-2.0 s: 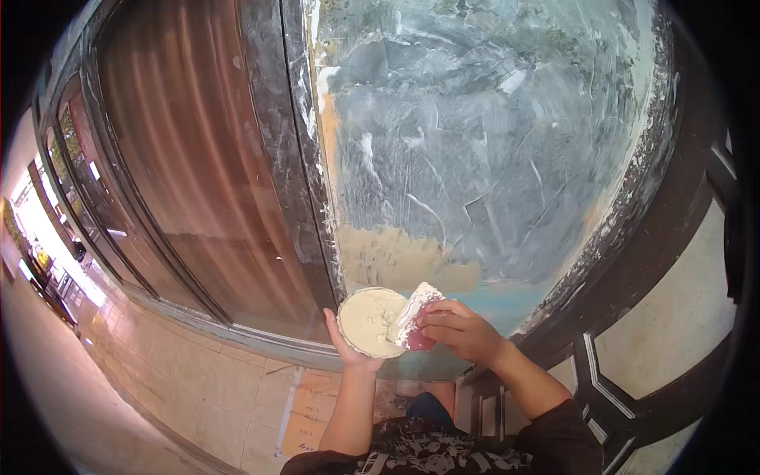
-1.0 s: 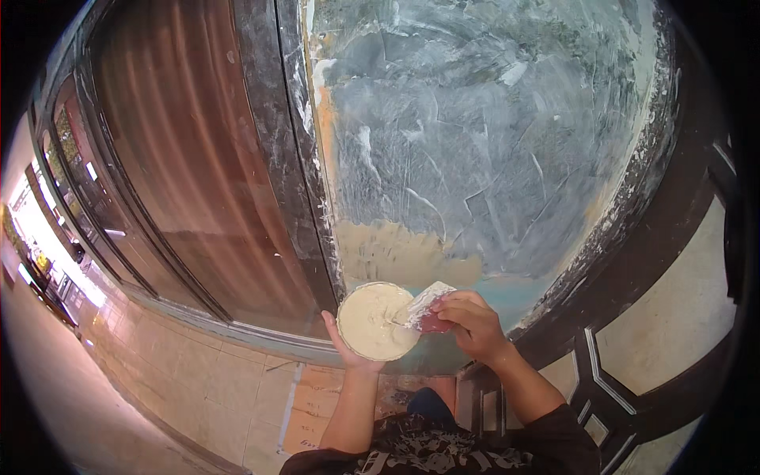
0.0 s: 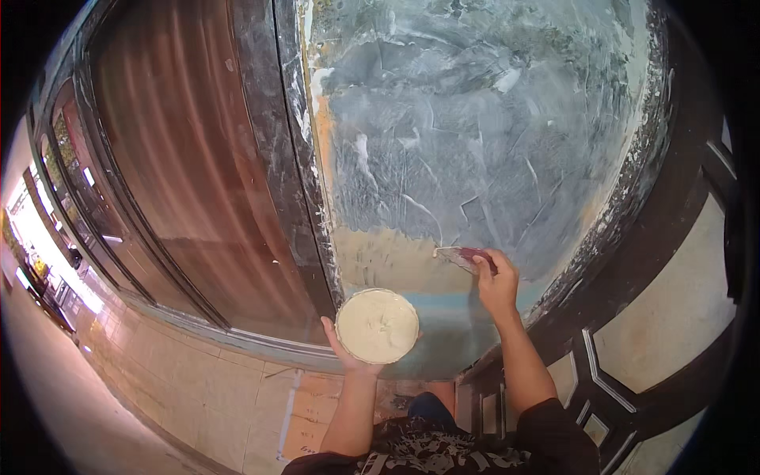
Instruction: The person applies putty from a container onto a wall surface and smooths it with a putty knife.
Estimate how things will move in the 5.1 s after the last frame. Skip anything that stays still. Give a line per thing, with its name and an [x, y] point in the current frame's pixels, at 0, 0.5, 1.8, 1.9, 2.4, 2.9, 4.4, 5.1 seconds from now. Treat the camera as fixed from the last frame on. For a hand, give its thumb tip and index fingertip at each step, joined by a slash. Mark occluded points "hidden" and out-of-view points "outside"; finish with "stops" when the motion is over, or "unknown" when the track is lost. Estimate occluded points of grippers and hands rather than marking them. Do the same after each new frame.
red putty knife: [463, 258] [464, 255] [475, 265] [476, 262] [481, 253] [487, 256] [475, 263] [467, 249]
right hand: [479, 259]/[480, 254] [477, 256]/[481, 252] [486, 261]/[489, 255] [487, 258]/[490, 252] [493, 250]/[495, 245] [496, 250]/[498, 246] [487, 257]/[489, 252] [475, 246]/[479, 240]

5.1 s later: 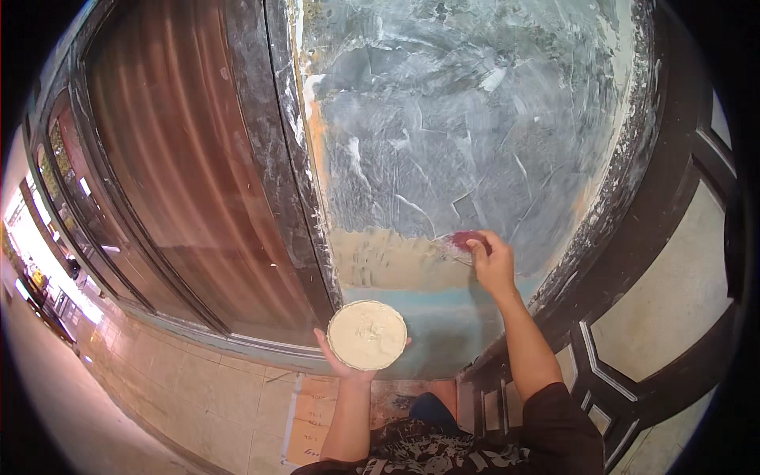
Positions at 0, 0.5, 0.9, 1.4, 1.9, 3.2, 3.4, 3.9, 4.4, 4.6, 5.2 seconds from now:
round container of beige putty: [367, 335] [366, 337] [368, 338] [368, 336] [369, 333] [366, 337] [367, 335] [369, 322] [371, 325] [374, 326] [381, 329]
red putty knife: [461, 246] [460, 247] [457, 246] [457, 254] [459, 263] [458, 270] [444, 288] [422, 305] [414, 314] [414, 316] [425, 311]
right hand: [469, 243]/[473, 237] [469, 244]/[472, 239] [469, 241]/[472, 236] [467, 249]/[468, 243] [473, 255]/[474, 250] [469, 265]/[471, 261] [460, 289]/[456, 282] [447, 325]/[433, 320] [439, 334]/[424, 328] [440, 335]/[424, 329] [445, 324]/[438, 316]

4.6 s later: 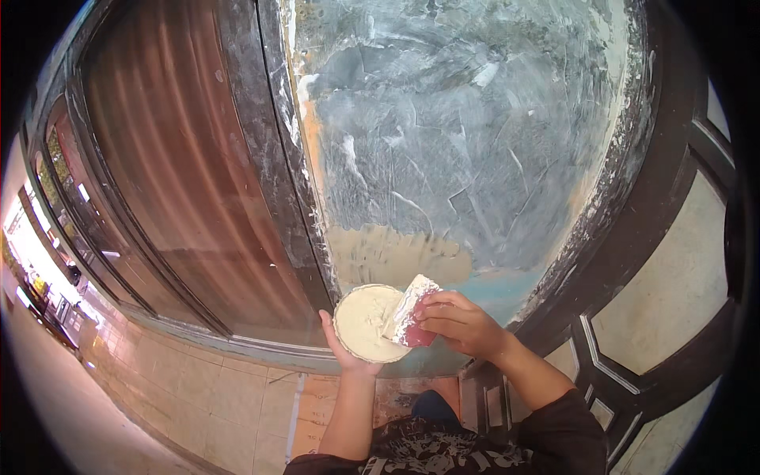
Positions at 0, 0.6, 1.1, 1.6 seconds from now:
red putty knife: [413, 312] [425, 307] [456, 256] [452, 252]
right hand: [440, 331]/[424, 325] [445, 319]/[437, 311] [474, 263]/[473, 256] [466, 248]/[467, 241]

